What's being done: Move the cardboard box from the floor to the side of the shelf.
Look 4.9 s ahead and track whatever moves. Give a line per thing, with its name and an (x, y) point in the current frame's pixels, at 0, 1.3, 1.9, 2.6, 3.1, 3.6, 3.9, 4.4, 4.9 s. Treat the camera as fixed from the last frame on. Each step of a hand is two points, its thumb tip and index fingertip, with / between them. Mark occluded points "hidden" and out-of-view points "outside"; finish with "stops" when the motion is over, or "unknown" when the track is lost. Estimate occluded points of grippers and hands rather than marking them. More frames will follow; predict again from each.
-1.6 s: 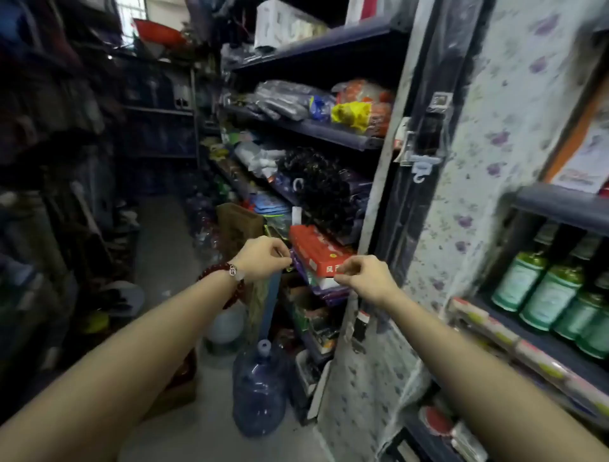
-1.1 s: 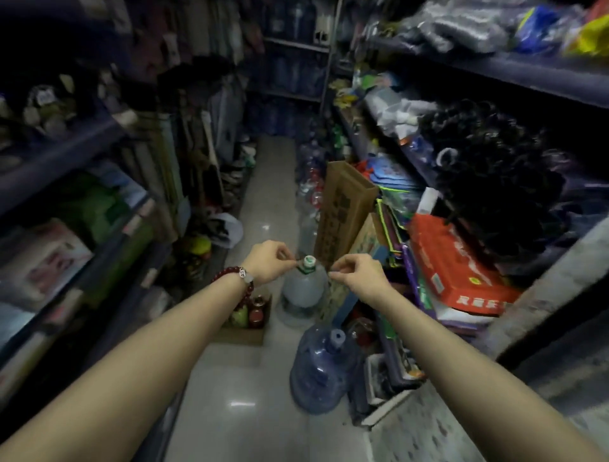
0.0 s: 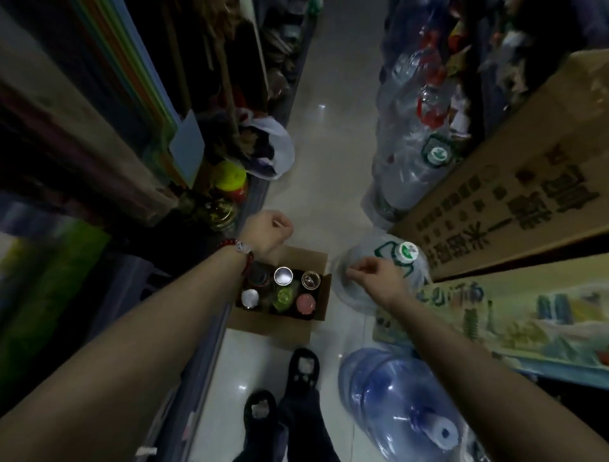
open cardboard box: (281, 295) (282, 295) (292, 287) (343, 290) (420, 402) outside outside outside outside
clear bottle with black and orange lid: (258, 276) (258, 276) (269, 253) (331, 233) (456, 348) outside outside outside outside
dark navy thermos: (284, 276) (284, 276) (301, 254) (377, 250) (503, 403) outside outside outside outside
clear glass bottle with silver lid: (249, 298) (249, 298) (255, 280) (297, 260) (398, 354) outside outside outside outside
green sports bottle: (284, 298) (284, 298) (296, 283) (355, 289) (441, 424) outside outside outside outside
gold thermos: (310, 280) (310, 280) (334, 266) (421, 285) outside outside outside outside outside
red thermos with black label: (305, 304) (305, 304) (325, 295) (393, 324) outside outside outside outside outside
left hand: (291, 232)/(292, 233) (241, 279)/(240, 277) (241, 254)/(241, 249) (295, 224)/(295, 217) (416, 295)/(397, 284) outside outside outside outside
right hand: (347, 271)/(349, 273) (322, 297)/(323, 294) (345, 284)/(347, 285) (438, 334)/(437, 333) outside outside outside outside outside

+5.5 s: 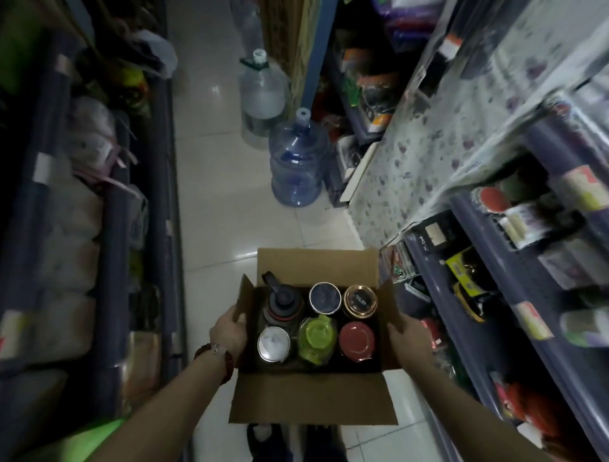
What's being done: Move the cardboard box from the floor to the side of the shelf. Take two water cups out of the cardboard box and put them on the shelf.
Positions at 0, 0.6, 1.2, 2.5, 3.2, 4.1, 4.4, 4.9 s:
open cardboard box: (316, 335) (286, 325) (278, 315) (271, 311) (271, 311) (271, 311) (271, 311) hidden
clear bottle with black and orange lid: (284, 307) (263, 310) (257, 307) (252, 305) (251, 307) (256, 188) (297, 83) outside
dark navy thermos: (324, 299) (289, 301) (281, 297) (274, 299) (279, 298) (295, 204) (363, 109) outside
clear glass bottle with silver lid: (273, 344) (261, 337) (256, 329) (257, 329) (257, 329) (257, 329) hidden hidden
green sports bottle: (317, 338) (287, 328) (279, 321) (283, 324) (283, 324) (283, 324) hidden hidden
gold thermos: (360, 302) (315, 299) (303, 294) (300, 295) (300, 295) (300, 295) hidden hidden
red thermos with black label: (357, 341) (312, 324) (301, 314) (306, 316) (306, 316) (306, 316) hidden hidden
left hand: (242, 314)/(246, 306) (236, 322)/(236, 317) (236, 318)/(234, 313) (256, 300)/(249, 290) (257, 308)/(251, 298) (266, 165)/(259, 142) (328, 1)/outside unknown
right hand: (390, 327)/(386, 323) (334, 308)/(331, 311) (320, 304)/(318, 301) (273, 298)/(273, 288) (272, 305)/(278, 287) (283, 189)/(305, 166) (352, 50)/(390, 25) unknown

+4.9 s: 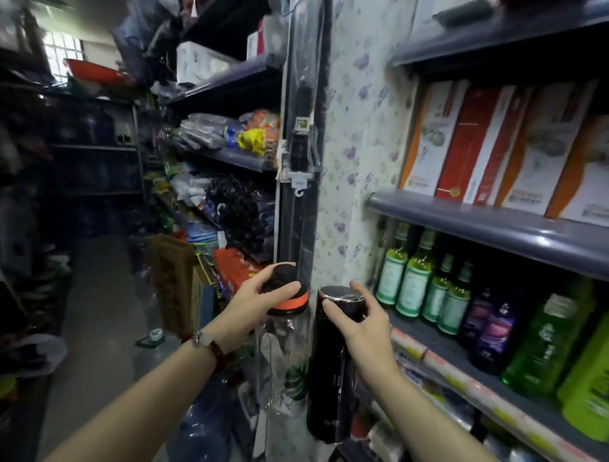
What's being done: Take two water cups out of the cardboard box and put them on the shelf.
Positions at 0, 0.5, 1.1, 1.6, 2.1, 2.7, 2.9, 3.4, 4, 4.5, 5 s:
clear bottle with black and orange lid: (284, 345) (459, 243) (514, 88) (585, 103) outside outside outside outside outside outside hidden
dark navy thermos: (334, 364) (509, 272) (596, 112) outside outside outside outside outside outside outside hidden
left hand: (298, 289)/(299, 269) (452, 209)/(437, 168) (539, 48)/(513, 17) outside/(596, 42) outside outside outside outside outside/(605, 91) (475, 222)/(472, 223) (221, 375)/(221, 379)
right hand: (321, 303)/(345, 278) (476, 196)/(480, 188) (591, 21)/outside outside outside outside outside outside outside (522, 229)/(524, 224) (252, 390)/(258, 388)

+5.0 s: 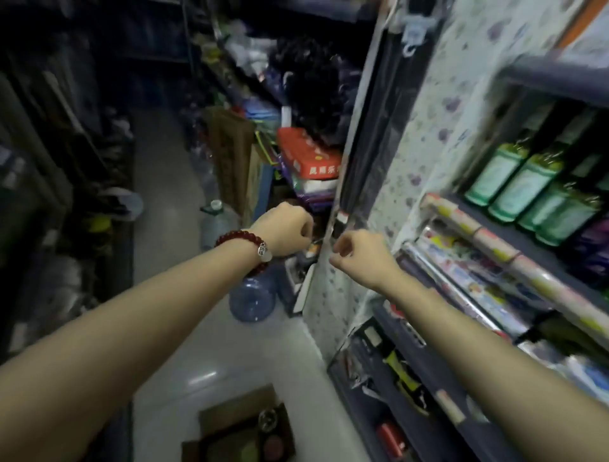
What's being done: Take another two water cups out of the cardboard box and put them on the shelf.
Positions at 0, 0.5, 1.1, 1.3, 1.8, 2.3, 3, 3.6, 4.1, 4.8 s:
clear glass bottle with silver lid: hidden outside outside outside outside outside (220, 419) (355, 291) (518, 176) outside
green sports bottle: (249, 452) (249, 452) (249, 452) outside (235, 461) (236, 460) (252, 416) (399, 300) (594, 199) outside
left hand: (304, 241)/(303, 244) (240, 390)/(242, 391) outside outside outside outside/(204, 460) (234, 419)/(215, 390) (378, 263)/(367, 240) (583, 100)/(562, 93) outside
right hand: (330, 259)/(334, 258) (267, 382)/(268, 378) outside/(242, 450) outside/(240, 450) outside/(240, 441) outside/(243, 430) (245, 424)/(263, 381) (385, 271)/(417, 234) outside unknown

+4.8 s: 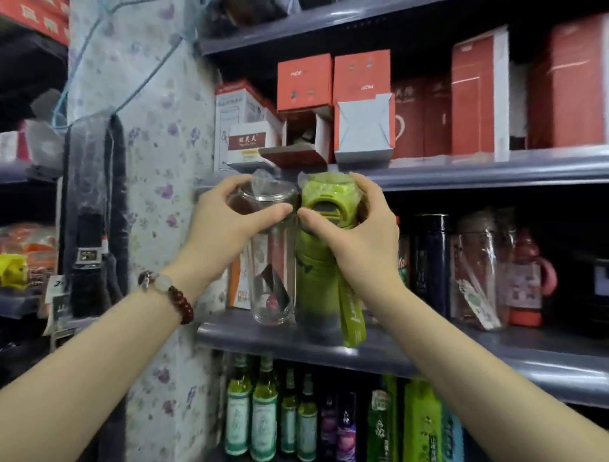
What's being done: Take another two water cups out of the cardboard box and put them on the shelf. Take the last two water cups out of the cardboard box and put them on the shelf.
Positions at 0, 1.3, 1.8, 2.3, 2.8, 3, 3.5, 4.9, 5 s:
clear glass bottle with silver lid: (270, 255) (297, 271) (294, 270) (295, 261) stops
green sports bottle: (327, 259) (341, 268) (342, 266) stops
left hand: (293, 208)/(268, 181) (313, 215)/(295, 216) (307, 228)/(286, 219) (292, 257)/(290, 245) (227, 365)/(226, 356) outside unknown
right hand: (302, 214)/(342, 176) (323, 220)/(349, 207) (329, 233)/(353, 208) (331, 266)/(334, 246) (260, 385)/(262, 374) outside outside unknown

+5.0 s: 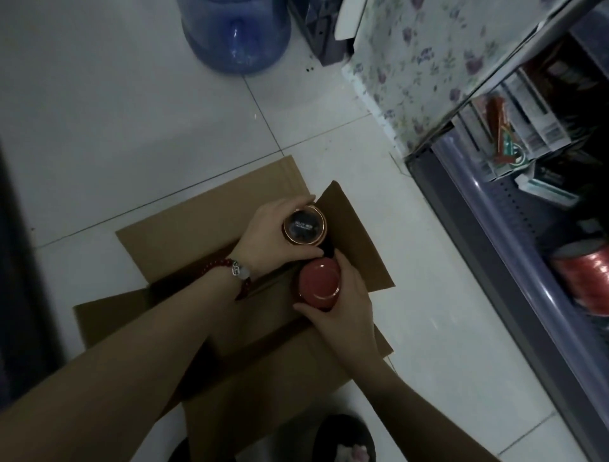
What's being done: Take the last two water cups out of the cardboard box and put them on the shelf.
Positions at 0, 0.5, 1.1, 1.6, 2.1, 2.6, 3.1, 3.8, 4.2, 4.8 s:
gold thermos: (304, 227) (283, 230) hidden hidden hidden hidden hidden hidden hidden hidden
left hand: (327, 252)/(316, 199) (304, 253)/(291, 200) unknown

